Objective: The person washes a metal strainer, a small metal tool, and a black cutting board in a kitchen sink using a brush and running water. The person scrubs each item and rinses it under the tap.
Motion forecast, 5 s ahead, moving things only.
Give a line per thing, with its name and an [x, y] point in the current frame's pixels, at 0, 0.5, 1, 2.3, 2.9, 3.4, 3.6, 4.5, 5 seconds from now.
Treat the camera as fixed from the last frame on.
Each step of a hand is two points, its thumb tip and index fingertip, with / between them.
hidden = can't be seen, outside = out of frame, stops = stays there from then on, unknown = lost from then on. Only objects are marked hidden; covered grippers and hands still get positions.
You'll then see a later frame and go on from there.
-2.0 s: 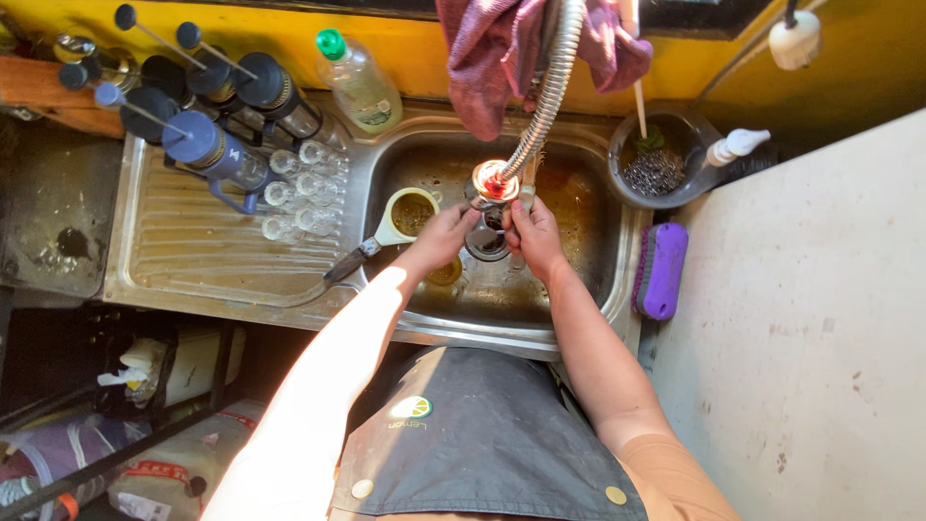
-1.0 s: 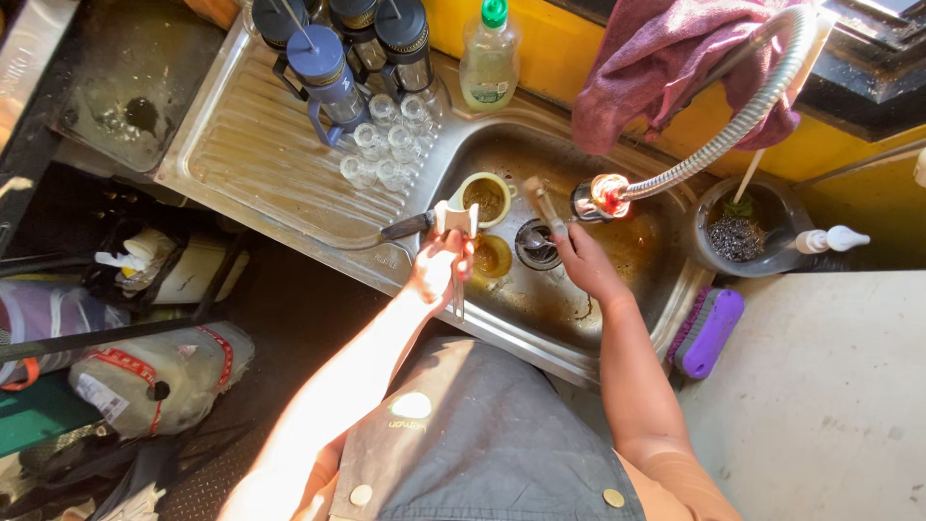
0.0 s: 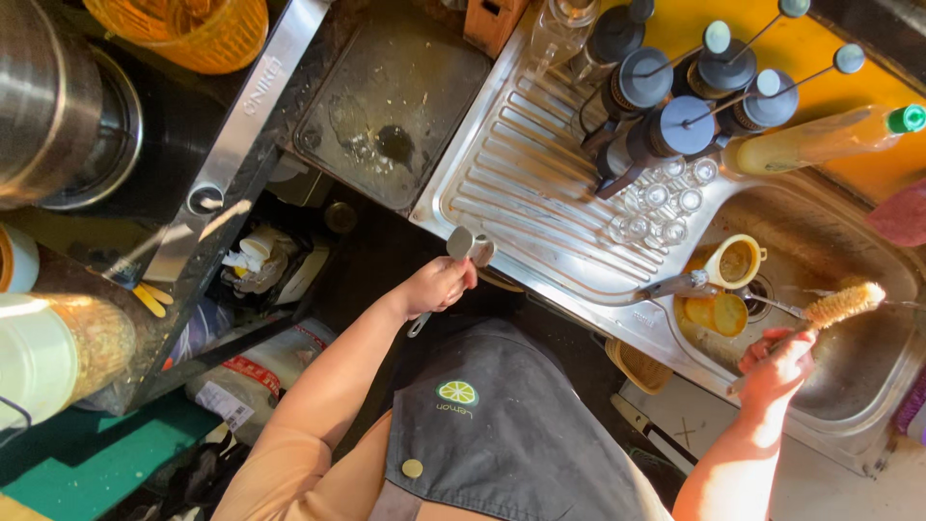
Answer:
small metal tool with flat handle: [453, 268] [338, 53] outside outside outside stops
scrub brush with gray handle: [807, 327] [711, 250] [519, 216] [517, 217] [512, 223] [584, 267] [543, 266] [511, 163] [493, 46]
black cutting board: [388, 110] [388, 110] [388, 110] [388, 110] [388, 110] [388, 110] [388, 110] [388, 110] [368, 51]
left hand: [467, 258]/[473, 284] [356, 86]/[353, 62] outside outside outside outside [383, 16]/[393, 1] [317, 115]/[316, 86] [313, 108]/[321, 89]
right hand: [813, 336]/[774, 338] [711, 238]/[687, 252] [495, 175]/[501, 184] [490, 169]/[496, 179] [507, 175]/[508, 190] [577, 225]/[571, 217] [537, 225]/[538, 219] [450, 135]/[472, 96] [397, 162]/[418, 126]

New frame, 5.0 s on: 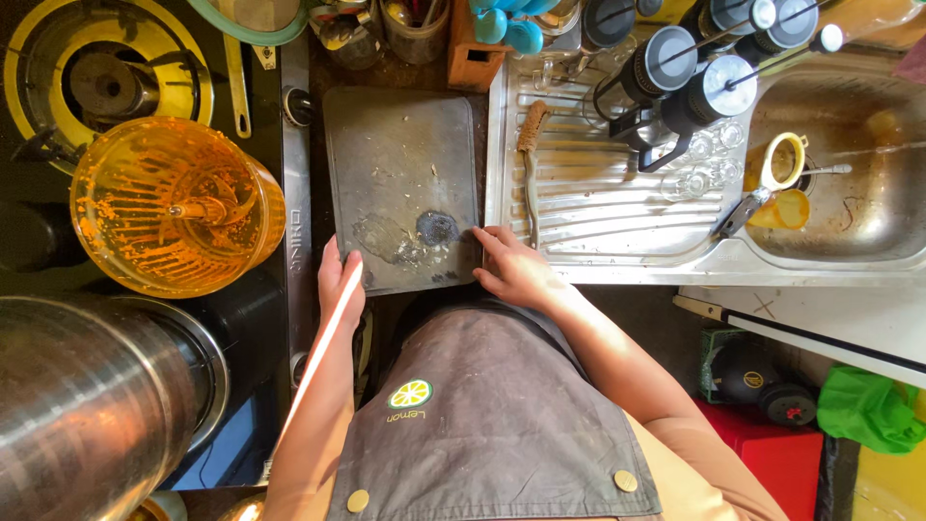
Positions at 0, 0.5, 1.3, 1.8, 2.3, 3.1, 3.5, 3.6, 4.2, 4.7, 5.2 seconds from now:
scrub brush with gray handle: [530, 171] [530, 171] [530, 171] [530, 171] [530, 171] [530, 171] [530, 171] [530, 171] [575, 58] [650, 176] outside
black cutting board: [404, 188] [417, 207] [838, 343] outside outside outside outside [903, 123] [901, 120] [897, 127] [897, 127]
left hand: [356, 254]/[349, 229] [376, 310]/[368, 275] [744, 382]/[741, 360] [870, 236]/[839, 210] outside outside outside [914, 145]/[906, 134] [632, 100]/[612, 81] [751, 210]/[732, 197] [915, 183]/outside
right hand: [479, 274]/[477, 227] [512, 286]/[503, 262] [869, 443]/[866, 413] outside outside outside outside outside outside outside/[914, 184] outside

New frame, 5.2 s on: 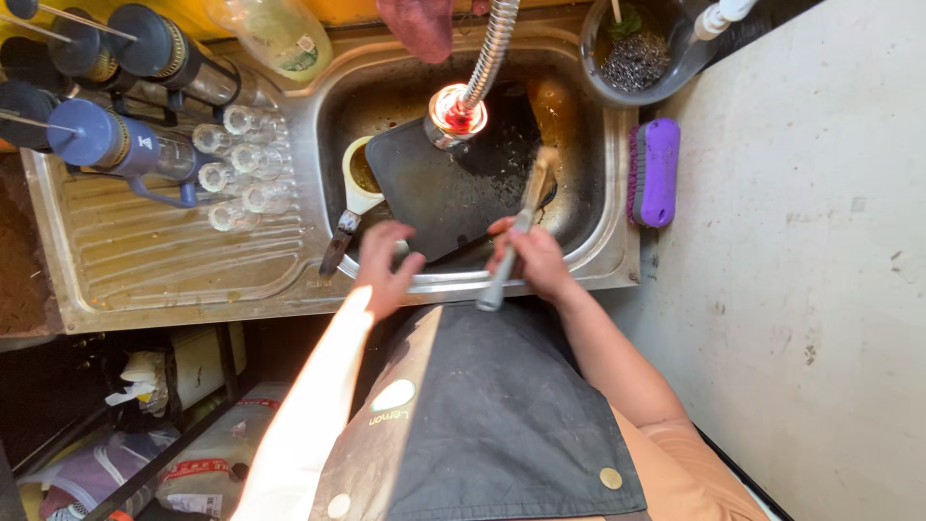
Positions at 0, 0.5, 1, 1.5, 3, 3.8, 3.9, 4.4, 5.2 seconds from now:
scrub brush with gray handle: [521, 224] [508, 224] [510, 156] [465, 189] [461, 210] [486, 161] [486, 156] [463, 194] [491, 184]
black cutting board: [456, 177] [478, 186] [457, 183] [423, 176] [411, 191] [422, 210] [424, 209] [422, 203] [399, 180]
left hand: [417, 262]/[409, 234] [447, 235]/[451, 225] [439, 240]/[444, 233] [415, 259]/[421, 248] [411, 293]/[418, 308] [415, 295]/[417, 308] [417, 296]/[423, 301] [380, 289]/[403, 289] [402, 287]/[410, 285]
right hand: [509, 232]/[490, 232] [528, 240]/[520, 232] [498, 167]/[502, 117] [477, 180]/[469, 145] [481, 213]/[476, 178] [479, 155]/[473, 119] [475, 159]/[470, 129] [481, 188]/[475, 151] [492, 201]/[486, 163]

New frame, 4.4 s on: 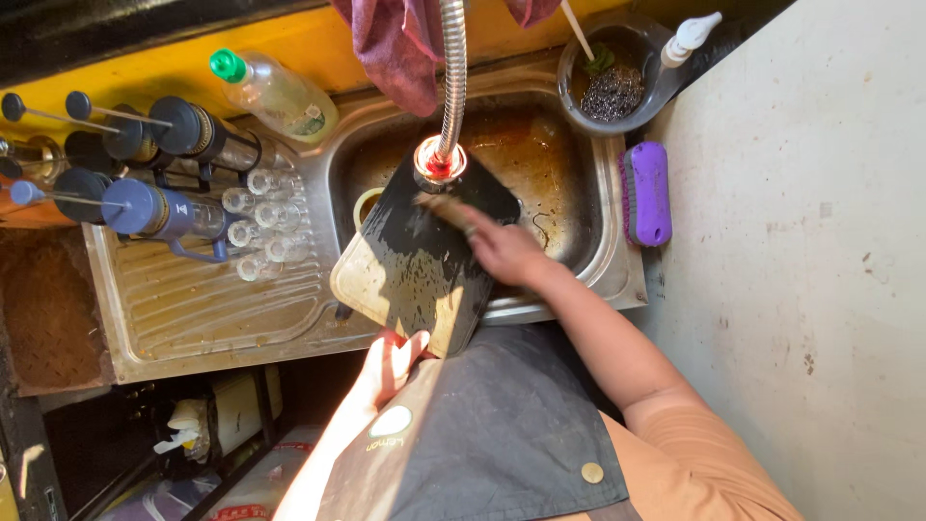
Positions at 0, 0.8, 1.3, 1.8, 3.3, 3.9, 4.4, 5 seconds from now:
scrub brush with gray handle: [473, 232] [498, 222] [521, 205] [582, 271] [566, 283] [524, 265] [481, 247] [501, 226]
black cutting board: [425, 249] [406, 228] [401, 225] [458, 196] [496, 188] [480, 215] [483, 229] [425, 221]
left hand: [388, 333]/[411, 331] [412, 328]/[420, 325] [393, 311]/[406, 306] [378, 241]/[376, 216] [441, 243]/[439, 218] [452, 246]/[437, 205] [456, 266]/[464, 258] [416, 282]/[417, 264]
right hand: [482, 229]/[475, 195] [494, 240]/[485, 205] [520, 216]/[521, 184] [550, 237]/[541, 200] [573, 263]/[573, 231] [512, 269]/[526, 239] [488, 254]/[478, 218] [491, 234]/[488, 204]

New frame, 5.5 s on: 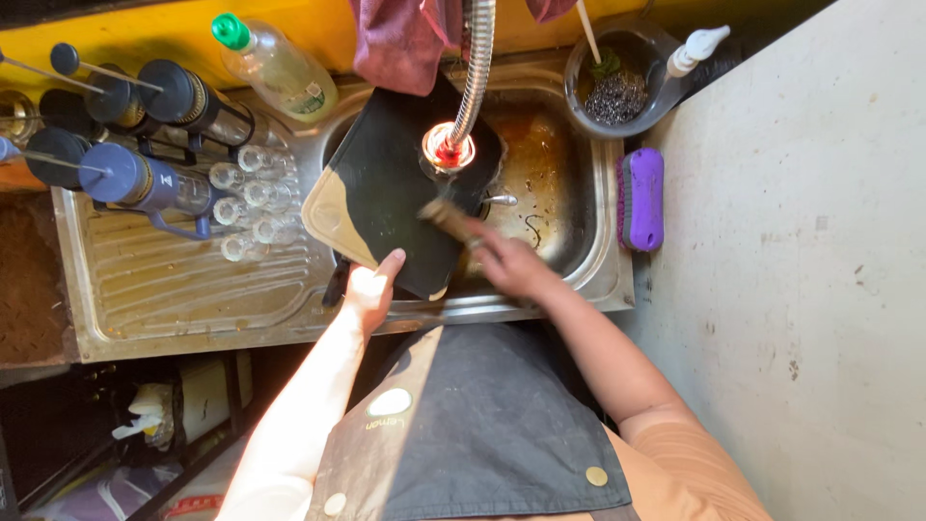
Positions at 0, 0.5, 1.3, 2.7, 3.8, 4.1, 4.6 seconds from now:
scrub brush with gray handle: [473, 242] [518, 219] [468, 230] [517, 244] [573, 248] [597, 258] [601, 259]
black cutting board: [402, 191] [414, 201] [449, 224] [437, 246] [463, 194] [507, 171] [511, 161]
left hand: [400, 256]/[400, 240] [411, 267]/[411, 252] [425, 289]/[428, 274] [425, 310]/[430, 290] [400, 242]/[400, 222] [431, 230]/[403, 188] [422, 197]/[417, 178]
right hand: [485, 245]/[479, 215] [505, 237]/[498, 205] [485, 240]/[477, 206] [509, 263]/[507, 233] [558, 213]/[558, 178] [592, 227]/[599, 182] [597, 228]/[618, 190]

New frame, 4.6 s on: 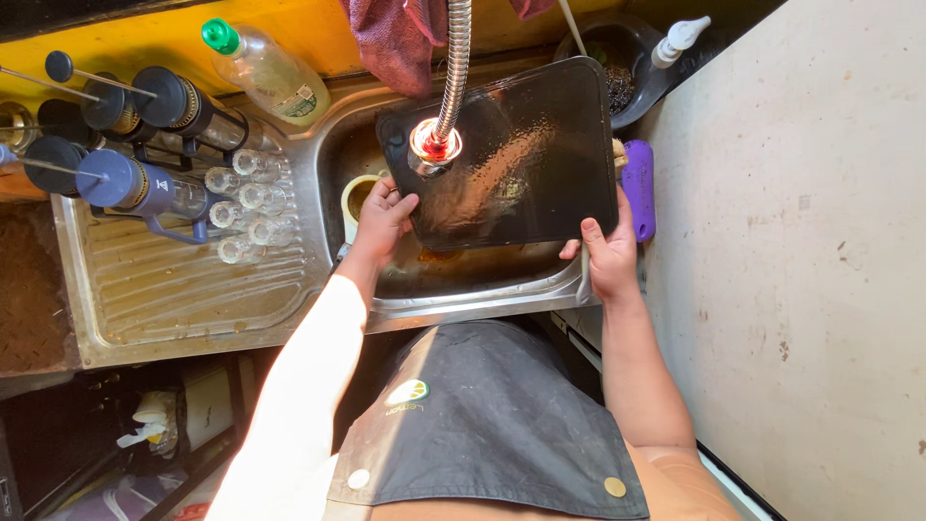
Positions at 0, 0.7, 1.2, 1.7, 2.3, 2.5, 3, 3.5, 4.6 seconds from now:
scrub brush with gray handle: [592, 249] [565, 289] [580, 305] [582, 306] [595, 300] [607, 291] [556, 224] [520, 208] [452, 195]
black cutting board: [499, 156] [492, 170] [521, 175] [522, 175] [538, 169] [553, 160] [425, 204] [378, 239] outside
left hand: [414, 196]/[409, 178] [412, 165]/[409, 157] [436, 164]/[437, 152] [437, 165]/[440, 153] [442, 176]/[441, 157] [444, 195]/[442, 179] [364, 235]/[360, 200] [314, 279]/[308, 248] outside
right hand: [586, 218]/[605, 180] [557, 245]/[562, 220] [582, 255]/[585, 229] [585, 255]/[588, 227] [604, 249]/[613, 216] [617, 244]/[631, 207] [544, 231]/[564, 193] [518, 215]/[513, 178] [449, 205]/[438, 180]

